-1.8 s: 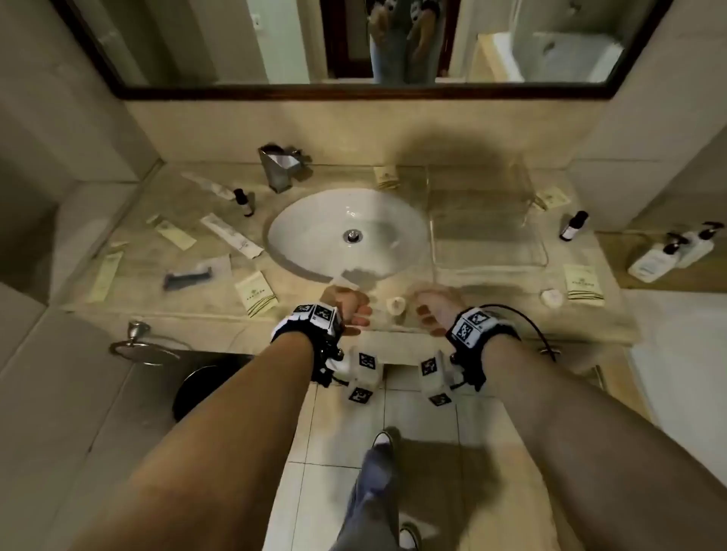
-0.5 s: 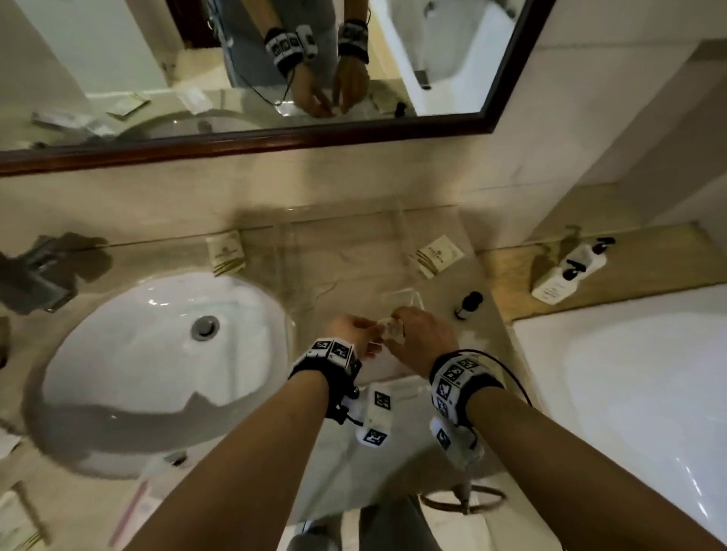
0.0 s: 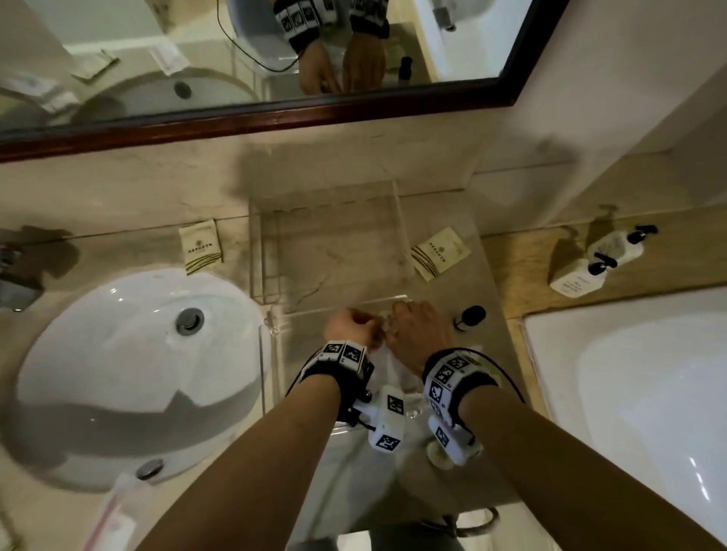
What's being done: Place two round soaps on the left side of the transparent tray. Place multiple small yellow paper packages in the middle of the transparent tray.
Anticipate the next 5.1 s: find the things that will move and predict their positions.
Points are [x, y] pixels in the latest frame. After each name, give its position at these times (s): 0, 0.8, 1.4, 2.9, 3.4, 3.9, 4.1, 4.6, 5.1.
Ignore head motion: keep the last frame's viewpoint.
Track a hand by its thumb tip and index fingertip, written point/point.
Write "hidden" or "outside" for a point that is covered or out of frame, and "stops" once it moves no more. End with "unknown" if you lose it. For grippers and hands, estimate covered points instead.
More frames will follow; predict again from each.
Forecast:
small round white soap: [437, 456] [437, 456] [440, 455] [373, 329] [373, 324] stops
small yellow paper package: [484, 402] [484, 402] [484, 402] [484, 402] [484, 402] [484, 402] [484, 402] [481, 400] [389, 369]
left hand: [380, 319]/[378, 324] [376, 347]/[373, 349] [421, 466]/[419, 467] [365, 322]/[357, 322] [365, 321]/[357, 319] [416, 365]/[424, 377] [461, 405]/[468, 414] [491, 409]/[478, 410] [379, 364]/[367, 360]
right hand: [390, 323]/[395, 313] [416, 356]/[429, 334] [441, 489]/[455, 459] [368, 334]/[380, 317] [371, 328]/[378, 310] [488, 372]/[478, 371] [493, 404]/[504, 388] [484, 408]/[499, 380] [406, 370]/[409, 367]

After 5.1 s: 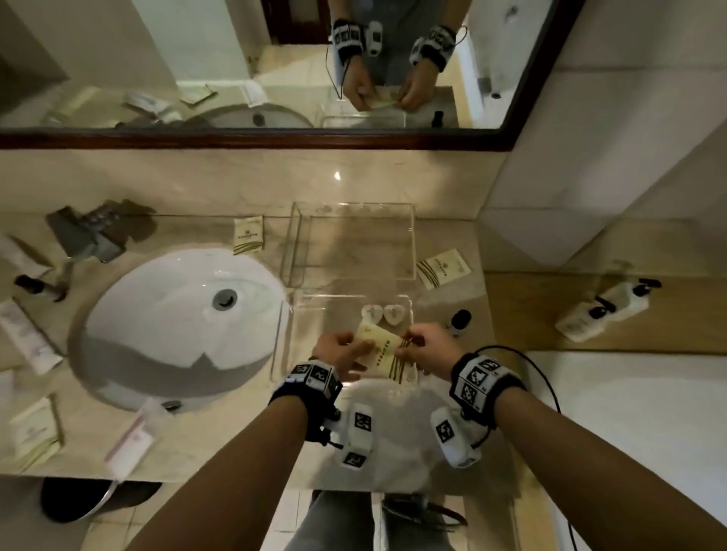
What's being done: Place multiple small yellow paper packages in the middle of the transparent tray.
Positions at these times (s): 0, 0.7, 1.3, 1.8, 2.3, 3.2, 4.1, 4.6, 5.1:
small yellow paper package: [381, 351] [375, 318] [377, 313] [375, 310] [375, 310] [375, 310] [333, 324] [345, 327] [380, 315]
small black bottle with white label: [459, 323] [459, 323] [459, 323] [458, 324] [459, 320] [373, 346] [382, 332] stops
left hand: [373, 343]/[364, 342] [361, 320]/[357, 326] [360, 303]/[346, 314] [427, 321]/[423, 317] [468, 321]/[465, 310] [369, 347]/[360, 343] [309, 325]/[313, 331] [323, 329]/[329, 332] [361, 317]/[360, 322]
right hand: [394, 351]/[397, 350] [402, 303]/[408, 303] [415, 320]/[420, 324] [445, 328]/[465, 319] [444, 330]/[452, 325] [384, 347]/[391, 343] [388, 337]/[395, 328] [389, 334]/[397, 320] [407, 331]/[402, 312]

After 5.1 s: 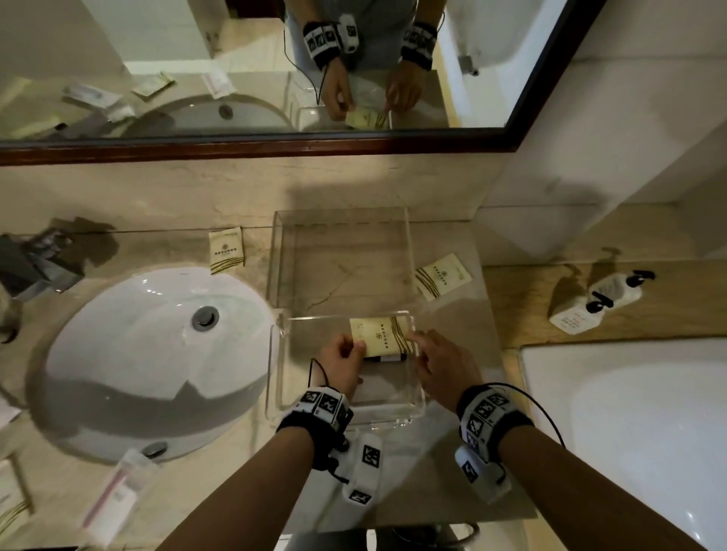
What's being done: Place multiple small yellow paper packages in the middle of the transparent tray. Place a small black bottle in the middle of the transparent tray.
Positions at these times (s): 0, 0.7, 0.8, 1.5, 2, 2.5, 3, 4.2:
small black bottle with white label: outside outside outside outside outside outside [132, 364] [334, 342]
left hand: [361, 341]/[361, 347] [295, 345]/[297, 351] [251, 358]/[255, 363] [12, 458]/[19, 452] outside outside [121, 378]/[130, 376] [347, 347]/[337, 358]
right hand: [413, 354]/[405, 332] [345, 337]/[338, 330] [305, 343]/[299, 339] [101, 419]/[103, 414] outside outside/[2, 334] [123, 382]/[140, 377] [334, 358]/[341, 392]

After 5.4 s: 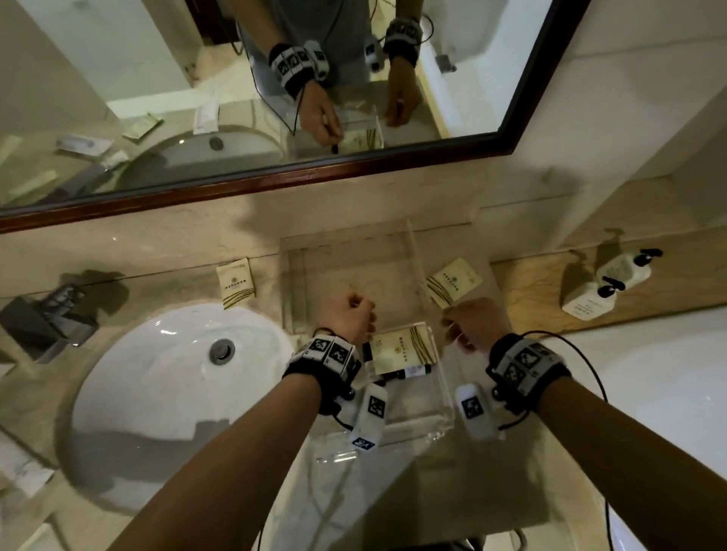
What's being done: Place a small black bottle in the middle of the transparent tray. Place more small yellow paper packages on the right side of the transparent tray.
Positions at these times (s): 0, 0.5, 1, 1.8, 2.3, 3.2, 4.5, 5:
small yellow paper package: [453, 282] [463, 266] [468, 269] [408, 286] [323, 367] [325, 372] [376, 337] hidden
small yellow paper package: [235, 283] [235, 283] [235, 283] [235, 283] [235, 283] [235, 283] [237, 281] [231, 316]
left hand: [368, 301]/[372, 307] [450, 267]/[449, 258] [458, 280]/[450, 258] [389, 272]/[379, 278] [300, 370]/[296, 379] [305, 366]/[300, 368] [227, 269]/[224, 274] [208, 318]/[206, 323]
right hand: [447, 315]/[446, 326] [458, 278]/[483, 265] [454, 283]/[474, 274] [419, 294]/[428, 301] [347, 350]/[354, 356] [347, 349]/[351, 346] [235, 289]/[256, 277] [249, 322]/[252, 324]

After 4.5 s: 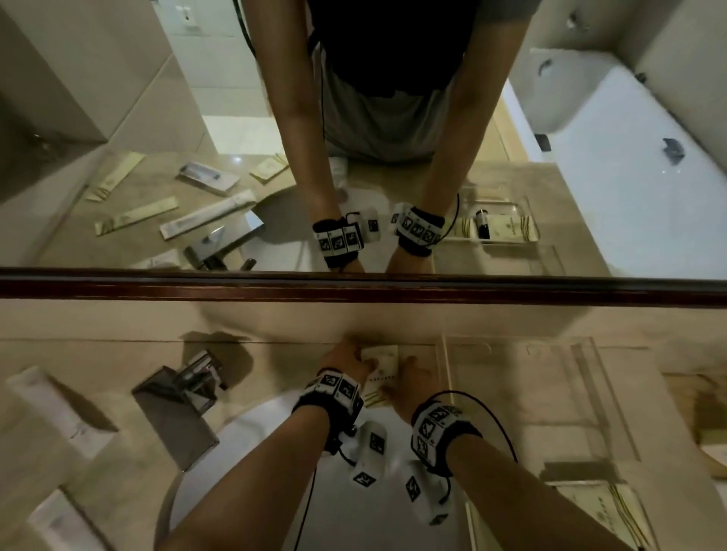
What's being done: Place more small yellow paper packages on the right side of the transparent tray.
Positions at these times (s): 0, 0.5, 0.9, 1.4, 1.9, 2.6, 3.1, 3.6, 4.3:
small yellow paper package: [381, 373] [430, 454] [534, 547] [517, 531] [512, 532] [505, 533] stops
left hand: [378, 360]/[365, 359] [407, 454]/[402, 459] outside [491, 547]/[476, 546] outside outside outside outside outside
right hand: [384, 385]/[402, 371] [453, 466]/[457, 470] [550, 514]/[579, 544] [544, 504]/[554, 510] [459, 518]/[477, 533] outside outside outside outside

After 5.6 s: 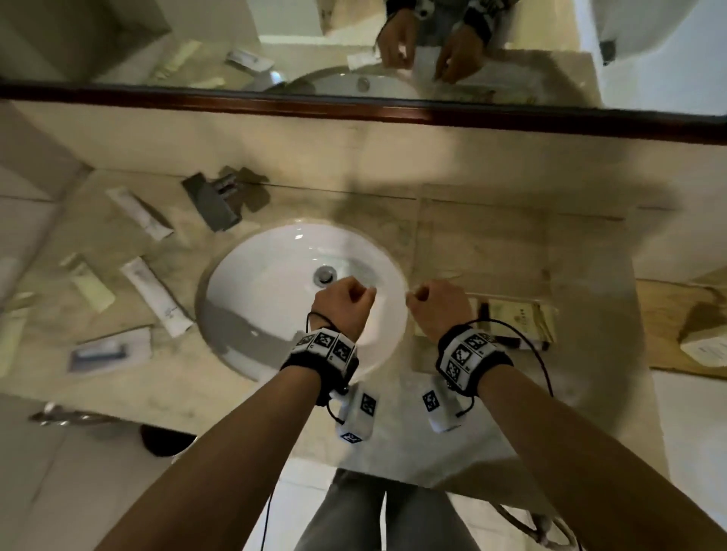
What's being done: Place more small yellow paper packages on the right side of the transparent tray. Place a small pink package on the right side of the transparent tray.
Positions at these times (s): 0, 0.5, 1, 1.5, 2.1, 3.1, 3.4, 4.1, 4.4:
small clear and pink package: [265, 406] [265, 406] [266, 406] [360, 416] [542, 376] [545, 365] [553, 371] [479, 381] [443, 386]
left hand: [372, 286]/[366, 298] [218, 368]/[215, 377] [268, 409]/[262, 380] [356, 404]/[346, 403] [511, 362]/[506, 364] [518, 368]/[508, 376] [517, 357]/[506, 368] [340, 326]/[339, 342] [163, 354]/[161, 371]
right hand: [408, 293]/[417, 308] [290, 376]/[295, 380] [268, 412]/[291, 394] [374, 408]/[380, 414] [555, 375]/[552, 385] [548, 361]/[548, 367] [558, 349]/[555, 349] [375, 326]/[374, 331] [203, 342]/[204, 347]

